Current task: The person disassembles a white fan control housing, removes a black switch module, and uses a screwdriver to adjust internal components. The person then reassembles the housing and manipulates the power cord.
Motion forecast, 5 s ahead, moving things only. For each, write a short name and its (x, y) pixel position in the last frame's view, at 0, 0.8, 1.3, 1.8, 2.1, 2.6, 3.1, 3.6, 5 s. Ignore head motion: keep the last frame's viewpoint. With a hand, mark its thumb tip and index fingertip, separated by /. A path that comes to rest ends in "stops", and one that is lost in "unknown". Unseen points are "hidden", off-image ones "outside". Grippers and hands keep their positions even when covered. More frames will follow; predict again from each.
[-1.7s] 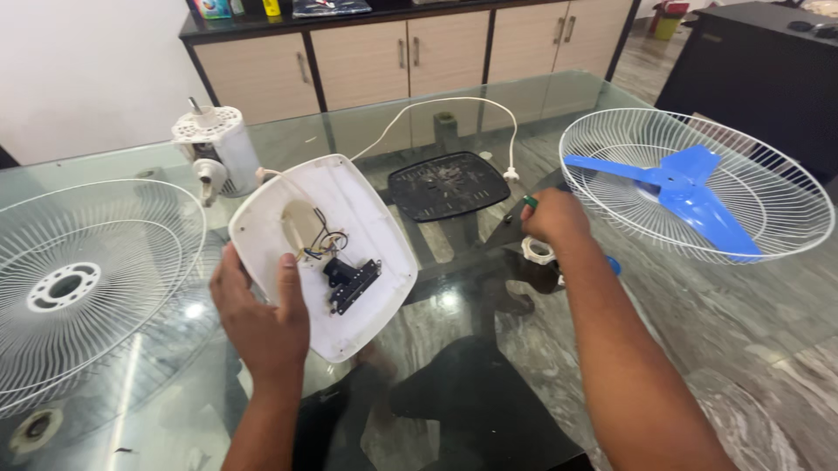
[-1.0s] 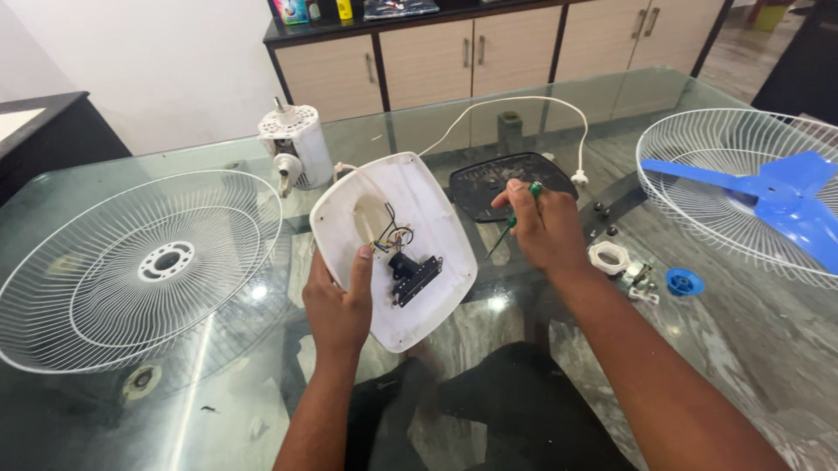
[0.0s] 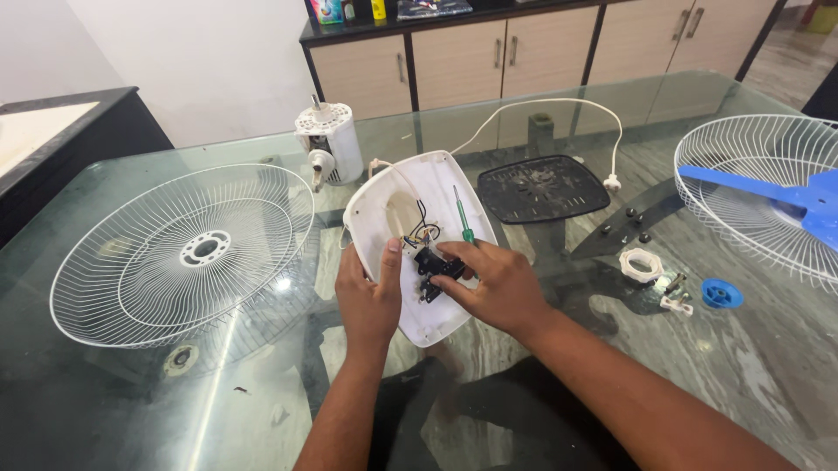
white fan base housing: (419, 243) (447, 252) (413, 247) (419, 247) (420, 243) (430, 239) (437, 237) stops
green-handled screwdriver: (466, 230) (466, 228) (513, 225) (523, 243) (484, 282) (467, 305) (477, 289) stops
left hand: (393, 240)/(384, 240) (410, 250)/(414, 255) (355, 248)/(319, 225) (335, 258)/(303, 227) (333, 253)/(358, 232) (377, 242)/(402, 271) (408, 257)/(423, 272) (408, 253)/(414, 287) (408, 251)/(415, 284)
right hand: (437, 285)/(441, 247) (450, 259)/(445, 240) (476, 232)/(481, 222) (513, 223)/(498, 236) (475, 291)/(467, 273) (457, 316)/(454, 298) (461, 292)/(462, 287) (459, 292)/(462, 286) (456, 297)/(459, 288)

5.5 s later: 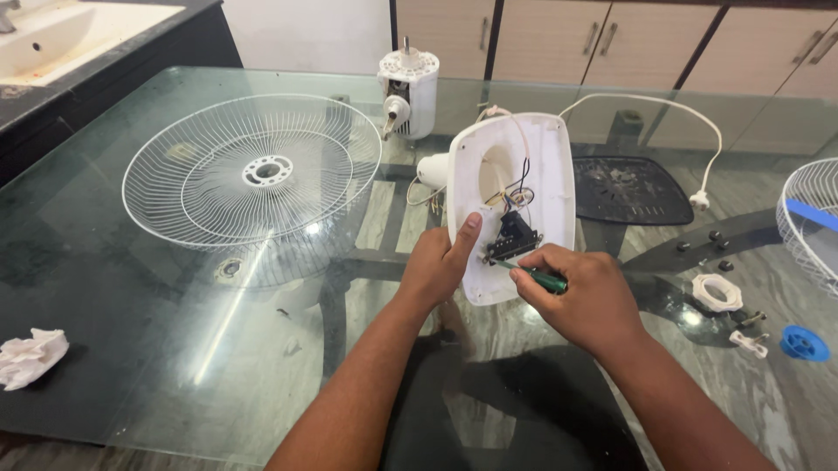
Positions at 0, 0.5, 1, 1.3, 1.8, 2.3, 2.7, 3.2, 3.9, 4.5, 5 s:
left hand: (475, 217)/(469, 256) (473, 217)/(470, 252) (474, 251)/(473, 249) (468, 259)/(470, 252) (469, 259)/(472, 252) (468, 258)/(471, 251) (468, 261)/(473, 251) (470, 257)/(475, 249) stops
right hand: (518, 277)/(524, 266) (516, 272)/(521, 266) (512, 270)/(524, 284) (510, 276)/(519, 277) (502, 280)/(520, 275) (507, 278)/(524, 274) (516, 280)/(519, 265) (514, 267)/(525, 266) (511, 265)/(530, 263) (509, 277)/(516, 264) (511, 268)/(527, 267)

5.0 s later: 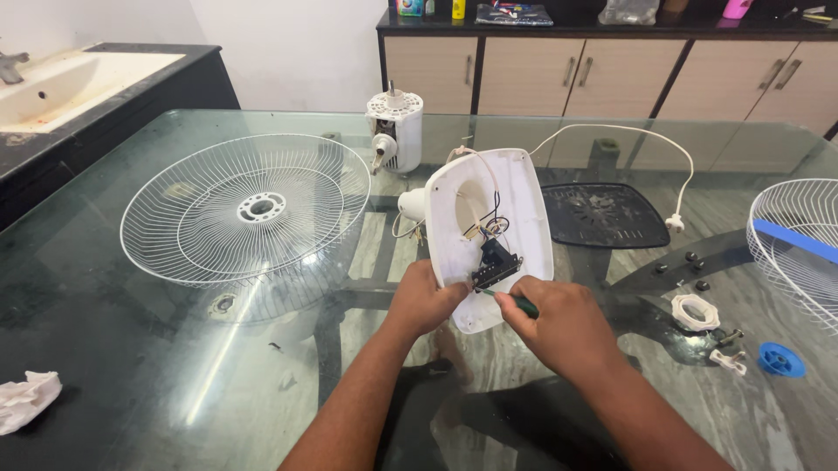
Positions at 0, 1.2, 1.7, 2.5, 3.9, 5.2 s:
white fan base housing: (488, 238) (488, 239) (489, 240) (491, 241) (492, 241) (476, 261)
green-handled screwdriver: (516, 301) (508, 309) (518, 308) (523, 304) (519, 303) (624, 262)
left hand: (465, 288)/(465, 278) (464, 289)/(465, 276) (465, 290)/(463, 281) (467, 292)/(468, 281) (466, 294)/(470, 284) (455, 309)/(453, 295)
right hand: (498, 300)/(514, 297) (498, 317)/(507, 304) (499, 303)/(514, 303) (506, 301)/(503, 295) (506, 309)/(516, 301) (606, 279)/(605, 263)

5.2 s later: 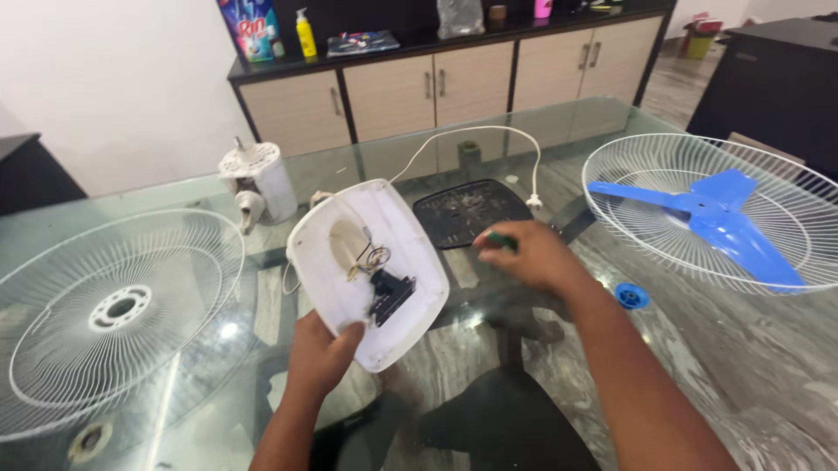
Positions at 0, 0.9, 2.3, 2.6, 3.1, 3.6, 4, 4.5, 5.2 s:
white fan base housing: (368, 273) (369, 246) (365, 244) (355, 248) (351, 249) stops
green-handled screwdriver: (499, 241) (575, 211) (486, 231) (453, 265) (443, 269) stops
left hand: (357, 328)/(354, 314) (340, 285)/(301, 246) (398, 287)/(396, 259) (382, 291)/(373, 257) (379, 296)/(368, 257) (379, 296)/(365, 258) (378, 304)/(363, 248) (396, 302)/(365, 242) (389, 290)/(367, 247)
right hand: (487, 260)/(484, 245) (567, 236)/(567, 226) (466, 224)/(461, 239) (440, 274)/(436, 257) (433, 279)/(430, 262) stops

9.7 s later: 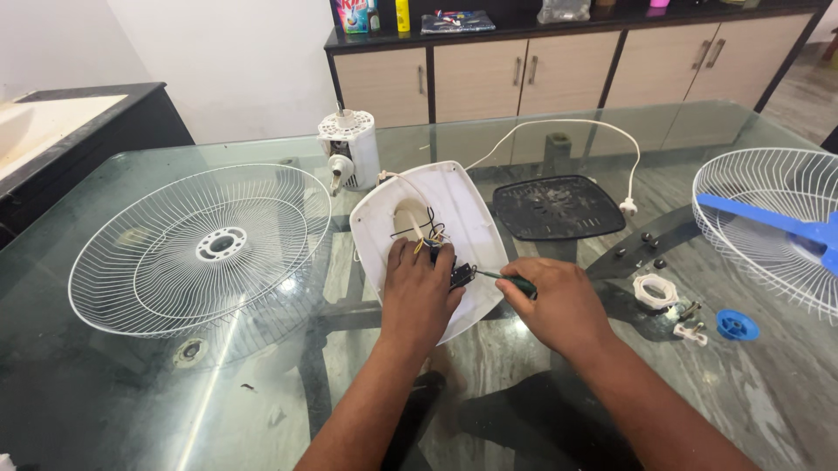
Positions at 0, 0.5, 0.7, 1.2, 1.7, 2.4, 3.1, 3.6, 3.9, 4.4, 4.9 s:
green-handled screwdriver: (511, 280) (512, 281) (515, 279) (504, 287) (529, 251) (548, 262) (518, 271) stops
right hand: (502, 286)/(507, 274) (494, 279)/(507, 275) (497, 277)/(515, 278) (502, 296)/(496, 285) (523, 255)/(519, 237) (524, 245)/(520, 247) (502, 275)/(504, 271) (501, 270)/(505, 262) stops

